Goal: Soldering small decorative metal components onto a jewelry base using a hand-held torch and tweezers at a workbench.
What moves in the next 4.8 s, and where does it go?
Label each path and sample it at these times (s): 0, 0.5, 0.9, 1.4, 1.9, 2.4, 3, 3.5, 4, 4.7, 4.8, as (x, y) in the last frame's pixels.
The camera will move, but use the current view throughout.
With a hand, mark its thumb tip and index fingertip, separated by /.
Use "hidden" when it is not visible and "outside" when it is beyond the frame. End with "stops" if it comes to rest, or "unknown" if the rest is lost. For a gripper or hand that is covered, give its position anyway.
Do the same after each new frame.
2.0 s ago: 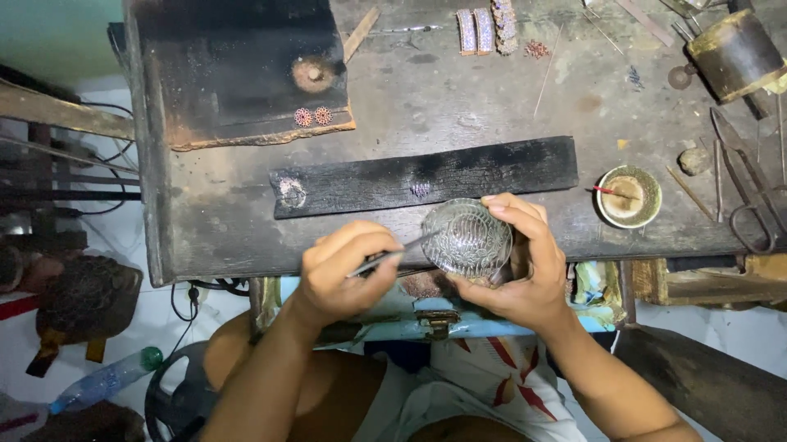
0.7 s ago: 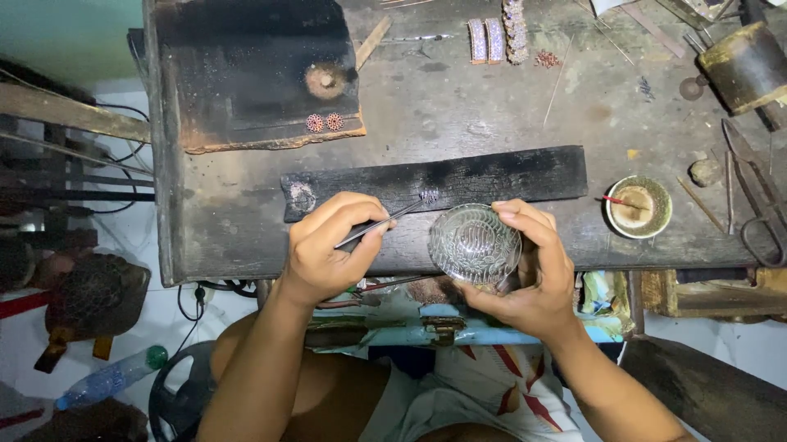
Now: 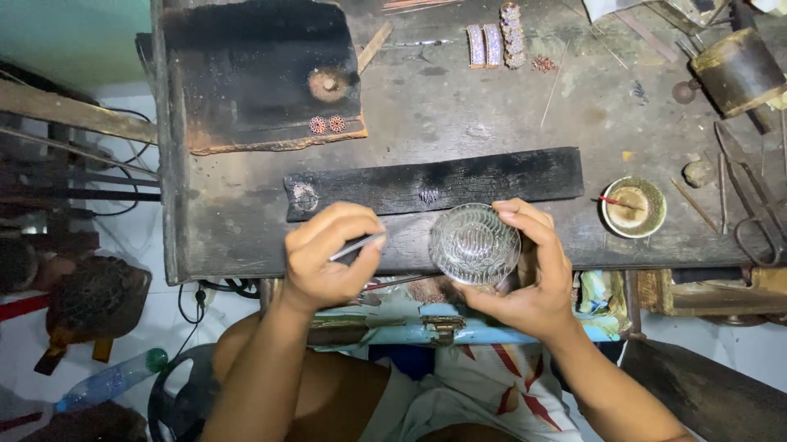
ribbed glass dish: (475, 246) (638, 142) (631, 122) (638, 122) stops
metal tweezers: (365, 243) (406, 256) (406, 256) (406, 256) (406, 256) (406, 256) (406, 256) (406, 256) (406, 256) (490, 285) (519, 258)
hand-held gas torch: hidden hidden hidden (76, 406) (424, 306) (481, 333) (472, 339) (398, 310) (387, 319) (396, 304) (402, 303)
green lighter: hidden (334, 284) (334, 284) (334, 284) (342, 281) (367, 311) (438, 278) (373, 320) stops
left hand: (383, 232)/(381, 234) (290, 252)/(294, 272) (144, 197)/(159, 202) (171, 411)/(179, 422) (331, 320)/(357, 294) (363, 355)/(376, 325) (432, 281)/(454, 316) (388, 389)/(390, 369) (393, 386)/(383, 373) (394, 378)/(386, 365) (400, 379)/(390, 368)
right hand: (456, 277)/(506, 218) (597, 181)/(711, 111) (600, 156)/(702, 88) (464, 394)/(444, 360) (444, 386)/(419, 361) (473, 415)/(493, 379) (454, 426)/(483, 401) (399, 410)/(403, 350) (390, 314)/(377, 253) (489, 330)/(496, 291) (517, 299)/(514, 299)

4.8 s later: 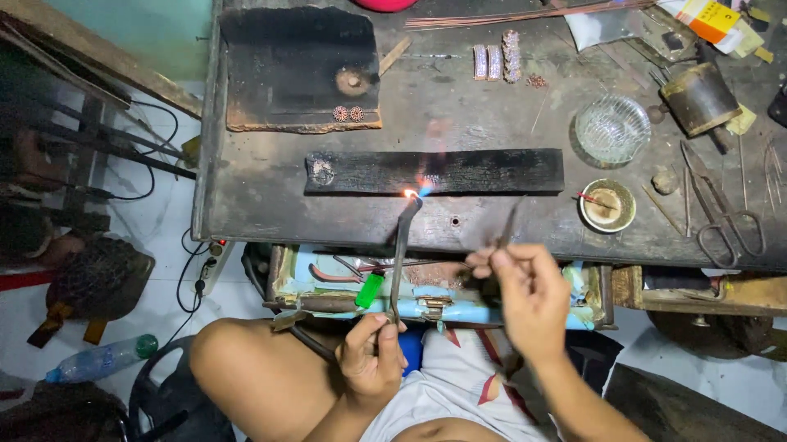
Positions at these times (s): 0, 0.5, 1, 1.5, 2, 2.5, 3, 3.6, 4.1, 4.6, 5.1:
metal tweezers: (504, 236) (502, 193) (488, 195) (483, 196) (484, 195) (481, 195) stops
right hand: (498, 259)/(496, 261) (506, 197)/(509, 188) (508, 201)/(503, 196) (506, 200)/(498, 196) stops

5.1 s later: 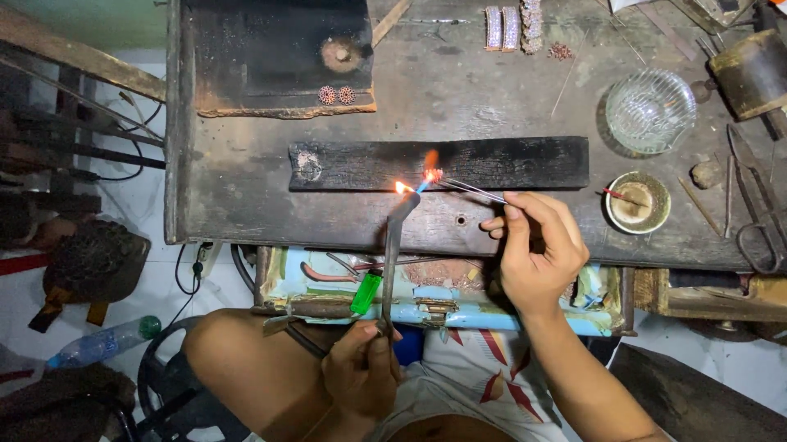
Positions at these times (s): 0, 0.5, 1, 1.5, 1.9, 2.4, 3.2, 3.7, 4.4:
metal tweezers: (487, 194) (485, 192) (485, 192) (485, 191) (486, 192) (486, 191) (494, 196) (509, 191) (400, 282)
hand-held gas torch: (390, 264) (391, 261) (396, 257) (397, 257) (398, 256) (399, 255) (178, 254) (106, 110) hidden
left hand: (377, 343)/(373, 330) (380, 339)/(375, 327) (383, 334)/(378, 320) (383, 332)/(377, 316) (384, 333)/(380, 318) (385, 332)/(378, 314) (199, 343)/(202, 339) (105, 97)/(102, 72) (416, 323)/(421, 300)
right hand: (519, 204)/(506, 199) (516, 203)/(505, 198) (515, 201)/(503, 198) (515, 201)/(504, 195) (516, 200)/(504, 197) (517, 200)/(506, 196) (523, 204)/(516, 202) (530, 212)/(536, 213) (423, 314)/(432, 319)

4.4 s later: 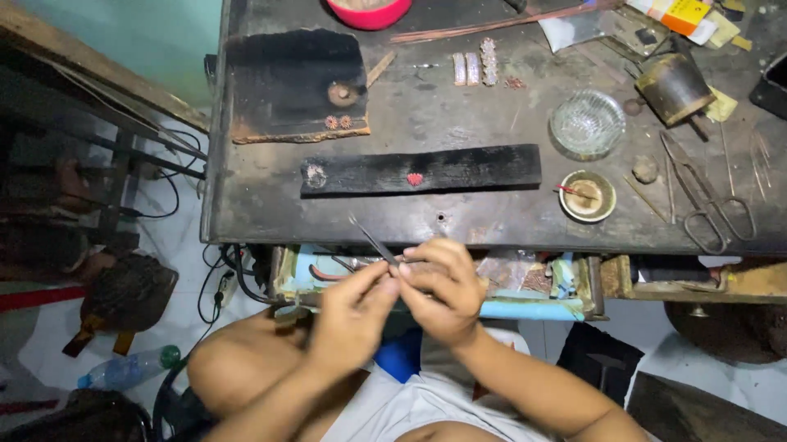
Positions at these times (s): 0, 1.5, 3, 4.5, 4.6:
metal tweezers: (380, 248) (364, 164) (421, 231) (413, 243) (412, 243)
small beaded metal ornament: (414, 178) (413, 178) (432, 208) (417, 223) (419, 223)
left hand: (394, 283)/(401, 270) (341, 163)/(352, 164) (424, 240)/(414, 240) (415, 260)/(403, 260) (416, 259)/(404, 260)
right hand: (397, 271)/(404, 272) (416, 266)/(420, 269) (447, 257)/(448, 233) (432, 279)/(426, 255) (432, 279)/(428, 256)

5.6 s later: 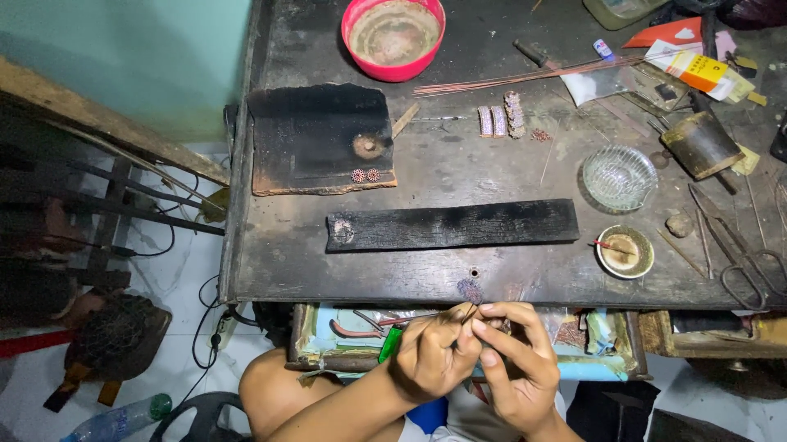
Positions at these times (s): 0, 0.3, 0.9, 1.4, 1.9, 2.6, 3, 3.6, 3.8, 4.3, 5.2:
metal tweezers: (462, 318) (458, 316) (461, 316) (469, 315) (470, 314) (479, 320) (475, 317) (474, 315) (474, 313) (475, 309) (475, 301)
small beaded metal ornament: (469, 290) (471, 289) (480, 299) (489, 298) (485, 298) (524, 306) (519, 298) (514, 293) (513, 291) (511, 281) (511, 277)
left hand: (472, 334)/(458, 330) (458, 319)/(457, 299) (458, 321)/(464, 302) (467, 316)/(480, 319) (466, 318)/(480, 320) (457, 327)/(465, 315) (456, 326)/(462, 314) (455, 326)/(463, 314) (456, 326)/(464, 314) (456, 322)/(462, 311) (451, 315)/(459, 304)
right hand: (489, 352)/(476, 325) (472, 343)/(473, 324) (471, 341)/(473, 329) (465, 344)/(471, 327) (463, 344)/(469, 329) (464, 345)/(467, 332) (464, 344)/(465, 332) (464, 342)/(464, 333) stops

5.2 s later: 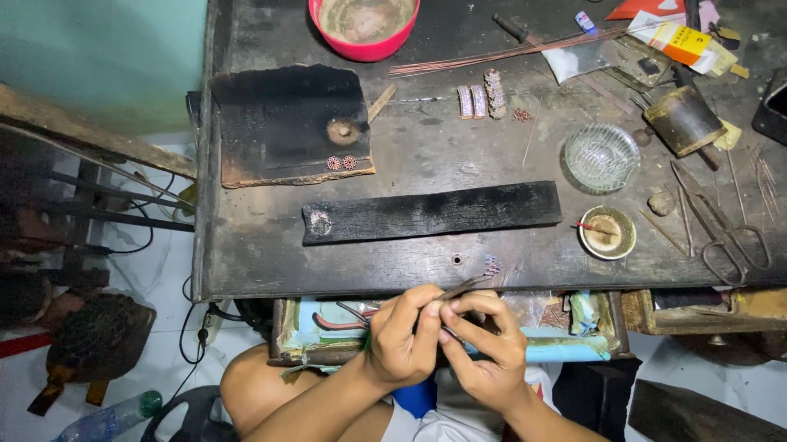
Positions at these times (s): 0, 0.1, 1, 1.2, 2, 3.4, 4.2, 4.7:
metal tweezers: (455, 291) (432, 269) (382, 233) (385, 238) (389, 241) (376, 224) (382, 230) (385, 227)
small beaded metal ornament: (492, 265) (481, 247) (422, 218) stops
left hand: (431, 306)/(439, 295) (410, 281)/(421, 274) (359, 245)/(366, 242) (364, 251)/(370, 247) (369, 252)/(374, 248) (353, 228)/(362, 225) (359, 236)/(371, 230) (364, 234)/(374, 227)
right hand: (440, 330)/(443, 310) (432, 333)/(426, 317) (414, 337)/(412, 327) stops

